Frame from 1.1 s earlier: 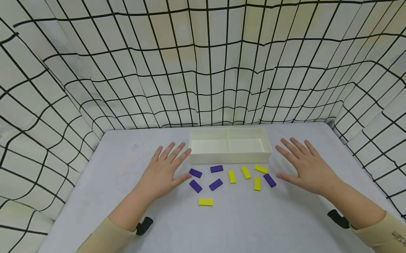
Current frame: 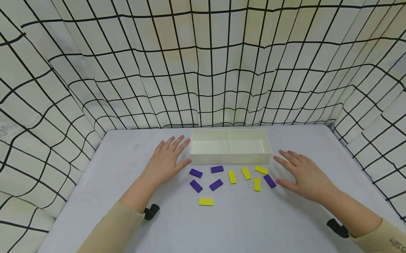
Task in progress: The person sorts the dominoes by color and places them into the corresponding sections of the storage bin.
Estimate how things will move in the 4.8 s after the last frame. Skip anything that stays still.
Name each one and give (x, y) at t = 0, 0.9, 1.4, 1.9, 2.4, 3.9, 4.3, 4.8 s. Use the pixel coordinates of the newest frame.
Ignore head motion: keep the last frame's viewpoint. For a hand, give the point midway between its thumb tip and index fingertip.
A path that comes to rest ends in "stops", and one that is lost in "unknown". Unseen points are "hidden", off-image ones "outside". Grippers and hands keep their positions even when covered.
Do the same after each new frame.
purple domino: (270, 181) (270, 181) (270, 181) (270, 181) (270, 181) (273, 174) (270, 165) (255, 153)
right hand: (266, 169) (262, 182) (260, 184) (258, 183) (259, 183) (264, 176) (261, 166) (246, 155)

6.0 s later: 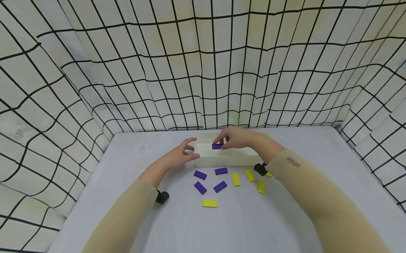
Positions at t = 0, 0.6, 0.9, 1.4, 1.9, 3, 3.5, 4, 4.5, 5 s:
purple domino: (217, 146) (209, 150) stops
right hand: (209, 147) (202, 151) (202, 153) (201, 153) (200, 151) (216, 154) (223, 162) (220, 170) (212, 181) (211, 187)

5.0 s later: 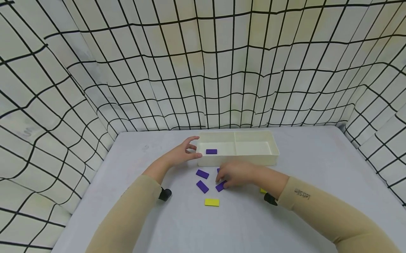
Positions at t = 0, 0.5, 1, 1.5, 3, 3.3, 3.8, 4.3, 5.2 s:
purple domino: (221, 186) (221, 185) (221, 181) (223, 168) (223, 150) stops
right hand: (213, 186) (212, 187) (212, 184) (214, 169) (215, 152) (215, 153) (216, 152) (213, 148) (216, 154)

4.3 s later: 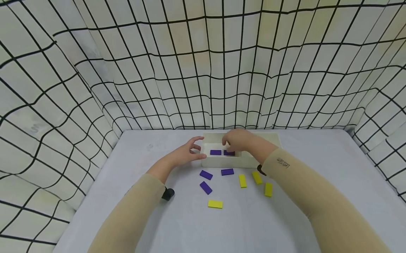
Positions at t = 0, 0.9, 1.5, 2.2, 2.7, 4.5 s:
right hand: (217, 149) (221, 155) (224, 169) (220, 175) (220, 173) (219, 171)

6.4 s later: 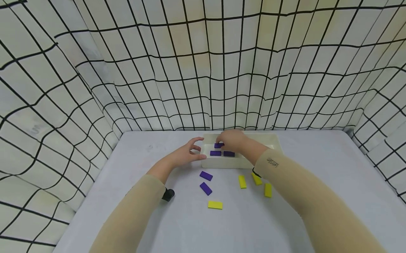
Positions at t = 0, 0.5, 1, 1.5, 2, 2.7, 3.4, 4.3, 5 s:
right hand: (211, 147) (209, 147) (208, 147) (207, 148) (208, 150) (214, 161) (204, 180) (196, 190) (196, 191)

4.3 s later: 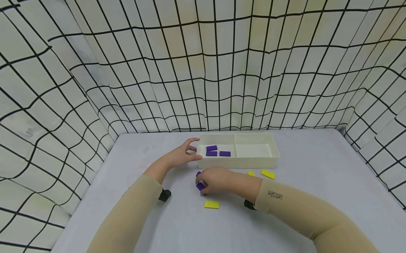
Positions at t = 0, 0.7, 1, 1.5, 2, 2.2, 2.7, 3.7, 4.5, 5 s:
purple domino: (201, 187) (201, 187) (202, 187) (205, 180) (215, 166) (220, 157) (224, 147) stops
right hand: (192, 190) (192, 191) (193, 190) (196, 183) (205, 168) (209, 159) (213, 149) stops

